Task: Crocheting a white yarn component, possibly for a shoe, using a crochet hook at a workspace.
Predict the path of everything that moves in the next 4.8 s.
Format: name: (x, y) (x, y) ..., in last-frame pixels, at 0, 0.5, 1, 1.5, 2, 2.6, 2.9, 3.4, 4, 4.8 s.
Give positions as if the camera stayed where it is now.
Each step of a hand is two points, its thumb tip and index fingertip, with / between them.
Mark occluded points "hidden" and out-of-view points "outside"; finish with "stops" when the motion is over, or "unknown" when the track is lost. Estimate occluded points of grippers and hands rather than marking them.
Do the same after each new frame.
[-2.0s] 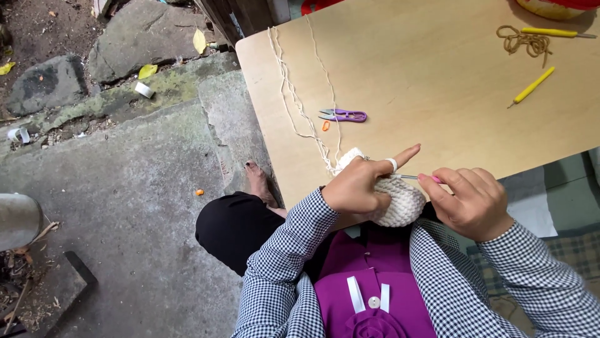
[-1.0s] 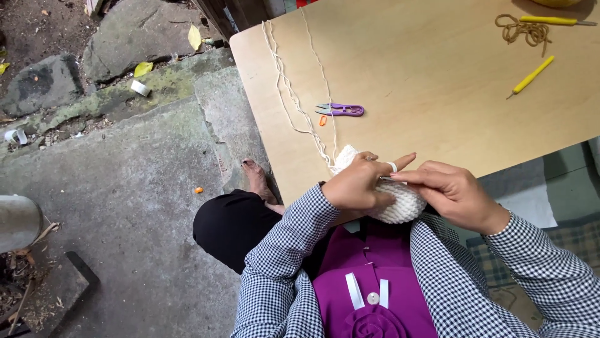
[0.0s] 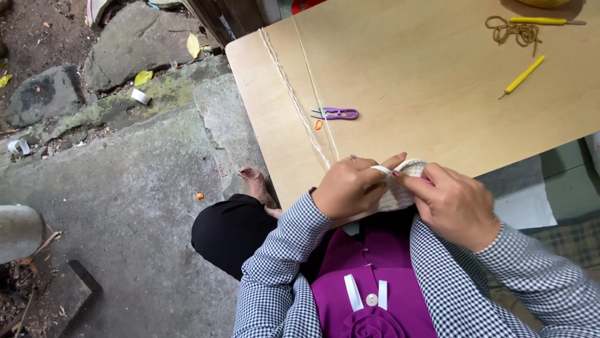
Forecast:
white crocheted piece with its working yarn: (398, 186) (394, 179) (403, 189) (411, 161) (403, 205) (389, 229) (399, 223) (401, 208) (402, 190) (396, 176)
pink-handled crochet hook: (420, 178) (413, 168) (411, 169) (409, 170) (429, 180) (435, 191) (430, 192) (426, 190) (433, 184) (407, 164)
left hand: (384, 179)/(404, 158) (384, 177)/(386, 167) (389, 188)/(390, 183) (397, 180)/(402, 171) (383, 200)/(418, 156) (366, 212)/(423, 188) (375, 208)/(373, 200) (387, 199)/(400, 188) (394, 183)/(406, 163) (396, 179)/(399, 160)
right hand: (417, 187)/(397, 176) (411, 175)/(409, 168) (421, 185)/(406, 170) (415, 179)/(406, 168) (435, 186)/(431, 178) (441, 195)/(432, 192) (428, 196)/(416, 187) (431, 197)/(405, 189) (435, 185)/(404, 174) (413, 176)/(403, 166)

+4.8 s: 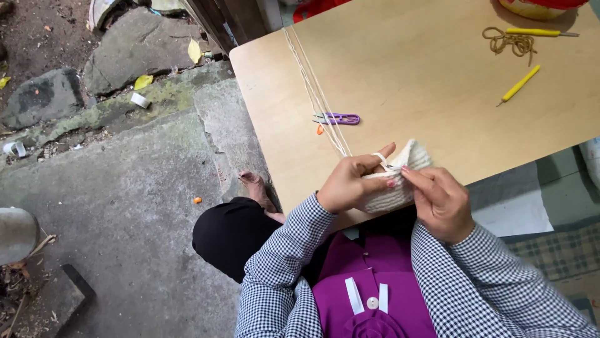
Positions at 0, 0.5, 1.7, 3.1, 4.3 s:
white crocheted piece with its working yarn: (396, 182) (405, 191) (393, 227) (401, 216) (401, 154)
pink-handled crochet hook: (406, 171) (415, 187) (436, 190) (421, 197) hidden
left hand: (395, 185)/(398, 167) (391, 192)/(397, 186) (369, 213)/(395, 205) (387, 205)/(398, 190) (399, 179)/(399, 166)
right hand: (412, 182)/(402, 172) (425, 195)/(408, 184) (440, 193)/(435, 193) (429, 198)/(405, 194) (411, 176)/(404, 170)

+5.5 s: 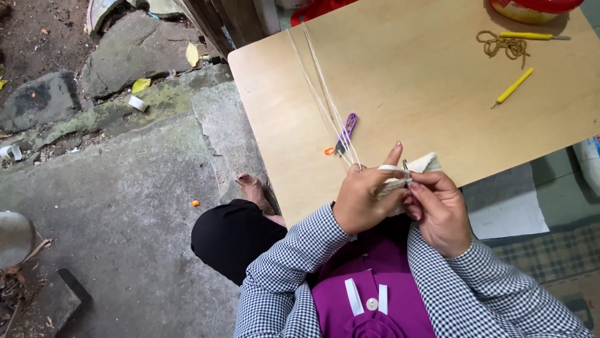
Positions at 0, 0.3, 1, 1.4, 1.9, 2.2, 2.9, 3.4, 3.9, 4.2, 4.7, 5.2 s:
white crocheted piece with its working yarn: (411, 178) (402, 194) (396, 222) (400, 226) (398, 207) (398, 199) (396, 189) (405, 163) (415, 168) (403, 187) (401, 208) (400, 219)
pink-handled crochet hook: (409, 177) (409, 186) (435, 194) (435, 201) (416, 194) (427, 192) (408, 180) (416, 189) (411, 183) (417, 183) (433, 190) (434, 205)
left hand: (402, 191)/(404, 173) (398, 192)/(400, 184) (377, 207)/(383, 201) (384, 212)/(392, 207) (385, 198)/(400, 175) (386, 194)/(400, 167) (392, 191)/(386, 187) (398, 192)/(415, 172) (397, 192)/(405, 176) (386, 192)/(386, 185) (380, 203)/(377, 193) (376, 211)/(419, 186)
right hand: (416, 186)/(411, 178) (411, 191)/(404, 185) (437, 195)/(431, 195) (435, 201)/(430, 198) (426, 201)/(403, 191) (430, 191)/(400, 185) (406, 187)/(409, 176) (422, 192)/(406, 179) (410, 184)/(406, 175) (419, 188)/(420, 182) (443, 195)/(428, 191) (435, 206)/(432, 203)

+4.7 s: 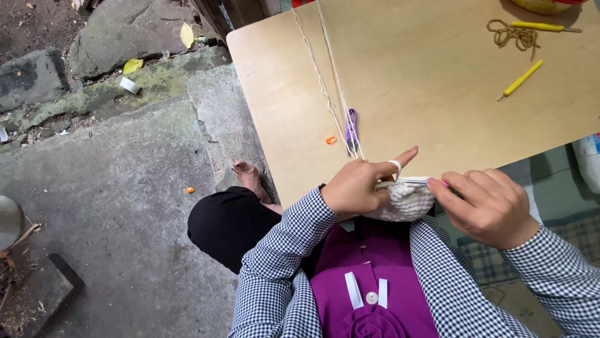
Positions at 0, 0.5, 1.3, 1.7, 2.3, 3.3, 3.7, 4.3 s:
white crocheted piece with its working yarn: (403, 200) (402, 211) (401, 206) (406, 185) (397, 175) (417, 155) (405, 195) (395, 220)
pink-handled crochet hook: (438, 182) (437, 197) (439, 189) (435, 187) (410, 166) (408, 172) (431, 173) (443, 186)
left hand: (381, 194)/(379, 184) (377, 202)/(423, 177) (392, 193)/(409, 165) (390, 187)/(411, 160) (395, 178)/(390, 171) (396, 177)/(395, 170) (391, 187)/(382, 180) (373, 201)/(422, 181)
right hand: (447, 187)/(432, 183) (438, 198)/(435, 195) (439, 193)/(407, 186) (439, 185)/(406, 177) (408, 173)/(407, 165) (412, 178)/(407, 168) (435, 180)/(433, 172) (448, 187)/(438, 187)

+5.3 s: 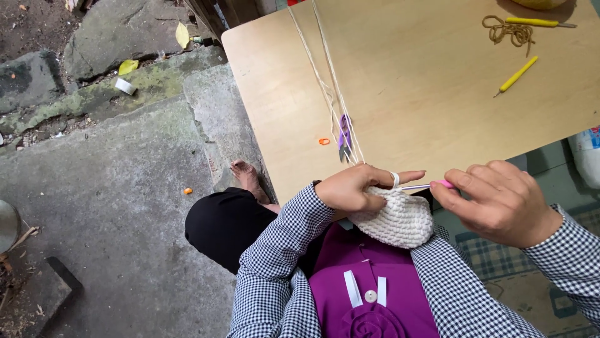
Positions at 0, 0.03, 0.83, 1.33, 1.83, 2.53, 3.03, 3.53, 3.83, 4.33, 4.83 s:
white crocheted piece with its working yarn: (397, 220) (397, 220) (398, 199) (405, 178) (401, 159) (399, 143) (407, 177) (401, 203) (396, 212) (401, 200) (407, 179)
pink-handled crochet hook: (442, 184) (442, 184) (425, 182) (435, 184) (411, 170) (422, 173) (430, 173) (443, 183) (444, 191) (423, 181) (442, 182)
left hand: (375, 203)/(410, 196) (373, 202)/(408, 197) (391, 191)/(403, 167) (390, 185)/(407, 159) (396, 177)/(392, 171) (407, 177)/(416, 152) (388, 185)/(388, 177) (380, 200)/(385, 187) (375, 203)/(390, 199) (396, 198)/(417, 167) (394, 187)/(411, 156)
right hand: (448, 188)/(436, 187) (449, 189)/(437, 187) (433, 191)/(408, 178) (438, 184)/(406, 174) (410, 173)/(418, 163) (426, 176)/(409, 163) (430, 178)/(434, 167) (449, 187)/(435, 182) (450, 196)/(439, 189) (429, 190)/(410, 178) (449, 183)/(416, 175)

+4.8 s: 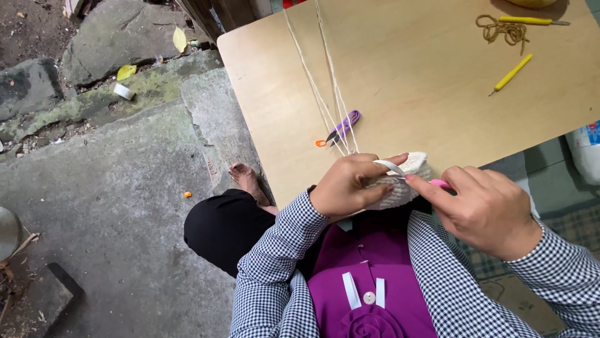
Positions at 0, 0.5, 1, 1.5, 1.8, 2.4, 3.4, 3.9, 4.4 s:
white crocheted piece with its working yarn: (402, 180) (398, 160) (396, 155) (397, 154) (403, 177) (396, 186) (400, 177) (384, 147) (393, 158)
pink-handled crochet hook: (437, 183) (417, 172) (434, 184) (413, 178) (428, 175) (444, 187) (441, 185) (413, 166) (431, 182)
left hand: (389, 189)/(406, 157) (404, 181)/(400, 172) (394, 180)/(398, 172) (406, 179)/(402, 174) (389, 189)/(383, 184) (374, 198)/(373, 197) (389, 191)/(403, 170) (407, 180)/(404, 165) (393, 184)/(392, 179)
right hand: (443, 184)/(410, 176) (421, 176)/(429, 166) (442, 185)/(431, 182) (412, 182)/(408, 172) (429, 182)/(432, 172) (447, 192)/(439, 187) (449, 181)/(407, 177) (419, 174)/(410, 167) (433, 188)/(406, 172)

